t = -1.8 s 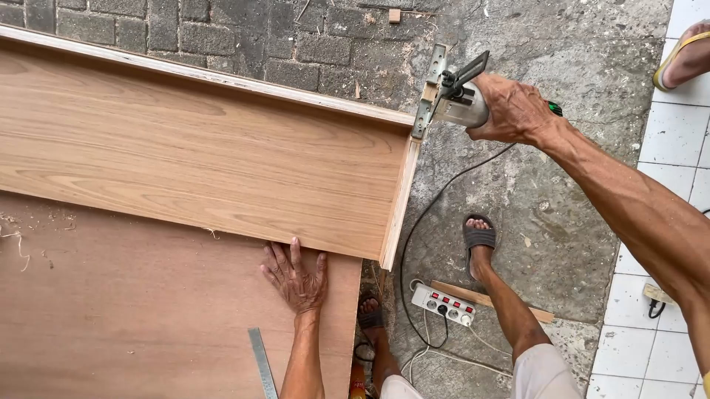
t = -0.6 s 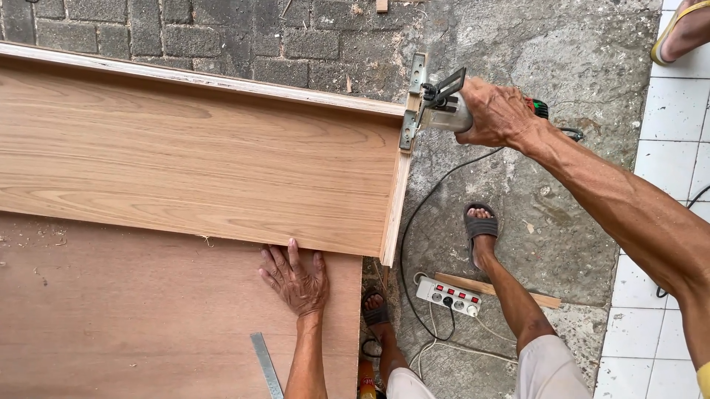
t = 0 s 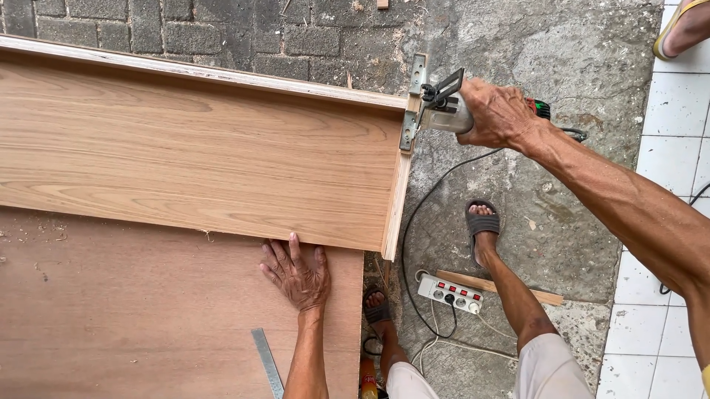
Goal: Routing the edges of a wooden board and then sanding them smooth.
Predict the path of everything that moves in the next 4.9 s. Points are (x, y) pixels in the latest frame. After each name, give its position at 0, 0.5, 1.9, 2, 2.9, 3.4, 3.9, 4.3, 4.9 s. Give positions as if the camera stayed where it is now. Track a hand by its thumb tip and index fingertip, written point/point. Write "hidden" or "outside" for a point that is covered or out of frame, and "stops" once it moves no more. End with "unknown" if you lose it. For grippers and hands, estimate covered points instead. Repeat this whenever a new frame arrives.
handheld electric trim router: (448, 111) (443, 133) (431, 213) (429, 220) (420, 257) (422, 300) (516, 373) (667, 266) outside
left hand: (321, 249)/(293, 235) (321, 250)/(292, 235) (319, 249)/(290, 235) (319, 250)/(290, 234) (319, 250)/(290, 235) (321, 250)/(292, 236) (343, 274)/(317, 253) (420, 288)/(395, 249) (508, 287)/(461, 273)
right hand: (462, 133)/(466, 102) (458, 155)/(461, 121) (443, 236)/(440, 201) (441, 242)/(438, 209) (434, 278)/(429, 245) (435, 315)/(429, 284) outside/(517, 370) (661, 310)/(673, 268) outside

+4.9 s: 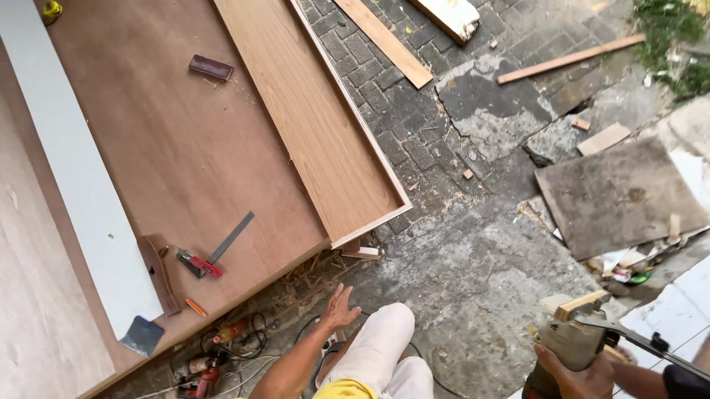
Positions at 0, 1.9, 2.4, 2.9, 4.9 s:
handheld electric trim router: (572, 341) hidden outside outside outside
white power strip with red switches: hidden (343, 302) (291, 230) (237, 156) hidden
black power cord: hidden (420, 203) (288, 52) outside hidden
left hand: (360, 307)/(351, 285) (325, 311)/(323, 309) unknown

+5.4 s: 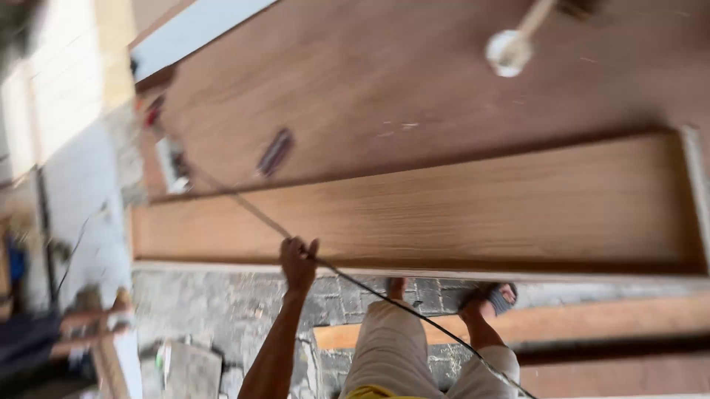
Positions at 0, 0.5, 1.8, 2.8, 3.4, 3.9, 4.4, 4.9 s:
white power strip with red switches: (173, 164) (135, 174) hidden hidden hidden hidden hidden hidden
black power cord: (316, 260) (294, 252) (505, 234) (616, 284) (614, 286) (602, 292) (600, 287) (604, 285)
left hand: (318, 238)/(305, 251) (310, 240)/(300, 254) (498, 226)/(500, 224) (638, 284)/(628, 282) (635, 283)/(627, 281) (620, 290)/(618, 292) (620, 288)/(617, 283) (630, 287)/(630, 292)

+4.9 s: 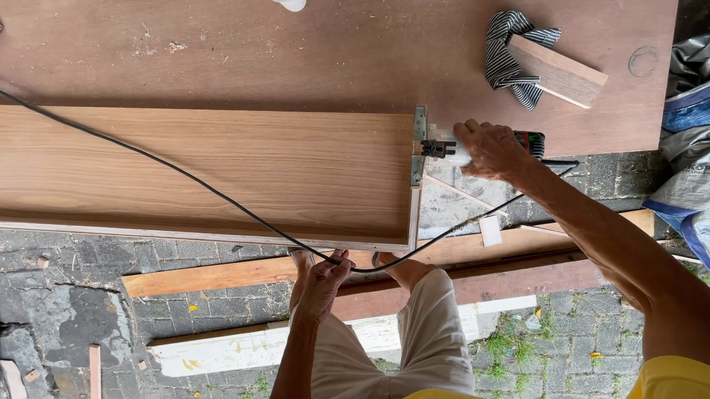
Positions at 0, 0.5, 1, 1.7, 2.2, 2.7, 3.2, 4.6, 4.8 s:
handheld electric trim router: (453, 150) (450, 180) (446, 211) (444, 242) (443, 260) (477, 320) (406, 349) (371, 364) (369, 357)
long wooden board with raised edges: (131, 171) (131, 171) (131, 171) (131, 171) (131, 171) (131, 171) (131, 171) (214, 176) (208, 169)
black power cord: (333, 260) (333, 264) (323, 268) (320, 268) (320, 269) (305, 302) (192, 335) (270, 189) (270, 189)
left hand: (350, 263)/(352, 266) (347, 265)/(350, 268) (345, 279)/(345, 276) (342, 285)/(343, 280) (340, 286)/(341, 281) (328, 302)/(334, 314) (213, 351)/(208, 363) (415, 254)/(423, 247) (415, 254)/(424, 249)
right hand: (463, 167)/(457, 136) (464, 196)/(456, 165) (461, 223)/(452, 193) (454, 259)/(447, 229) (454, 273)/(446, 246) (464, 335)/(480, 306) (379, 355)/(412, 351) (357, 356)/(370, 373) (358, 349)/(370, 366)

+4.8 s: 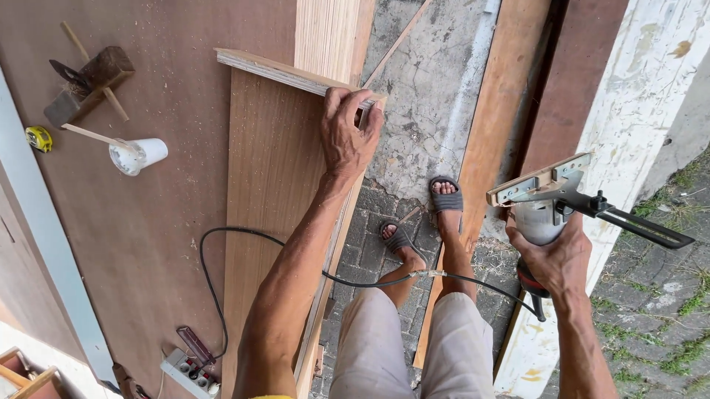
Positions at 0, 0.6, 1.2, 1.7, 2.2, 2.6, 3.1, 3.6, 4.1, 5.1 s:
handheld electric trim router: (539, 218) (464, 217) (391, 161) (392, 149) (386, 165) (378, 204) (364, 238) (356, 265) (350, 290) (334, 328)
long wooden board with raised edges: (280, 272) (306, 279) stops
black power cord: (272, 237) (272, 237) (282, 334) (293, 336) (292, 342) (283, 354) (290, 345) (290, 343) (288, 355) (283, 383)
left hand: (376, 108)/(372, 94) (321, 212)/(315, 198) (295, 348)/(298, 347) (310, 349)/(315, 346) (307, 356)/(313, 351) (294, 368)/(301, 362) (314, 359)/(298, 338) (306, 359)/(299, 350) (303, 371)/(298, 360) (294, 398)/(290, 389)
right hand: (510, 229)/(559, 222) (442, 239)/(479, 207) (398, 192)/(409, 157) (397, 177)/(399, 127) (395, 190)/(394, 148) (387, 229)/(390, 197) (365, 258)/(377, 237) (362, 281)/(366, 263) (356, 302)/(357, 286) (341, 345)/(341, 329)

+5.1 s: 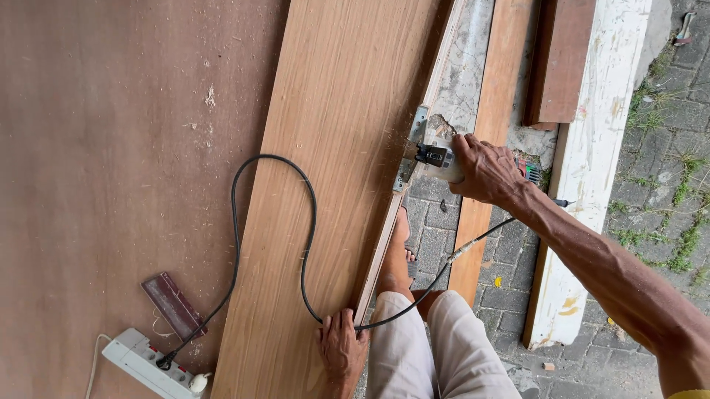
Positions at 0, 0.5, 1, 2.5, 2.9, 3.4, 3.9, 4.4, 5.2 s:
handheld electric trim router: (444, 158) (427, 199) (413, 242) (376, 357) (367, 377) outside outside outside outside
black power cord: (331, 325) (321, 360) (301, 396) outside outside outside outside outside outside
left hand: (360, 332)/(353, 317) (349, 366)/(342, 352) outside/(322, 385) outside outside outside outside outside outside
right hand: (452, 183)/(459, 149) (438, 221)/(443, 191) (423, 266)/(428, 237) (385, 374)/(386, 351) (376, 397)/(379, 376) outside outside outside outside

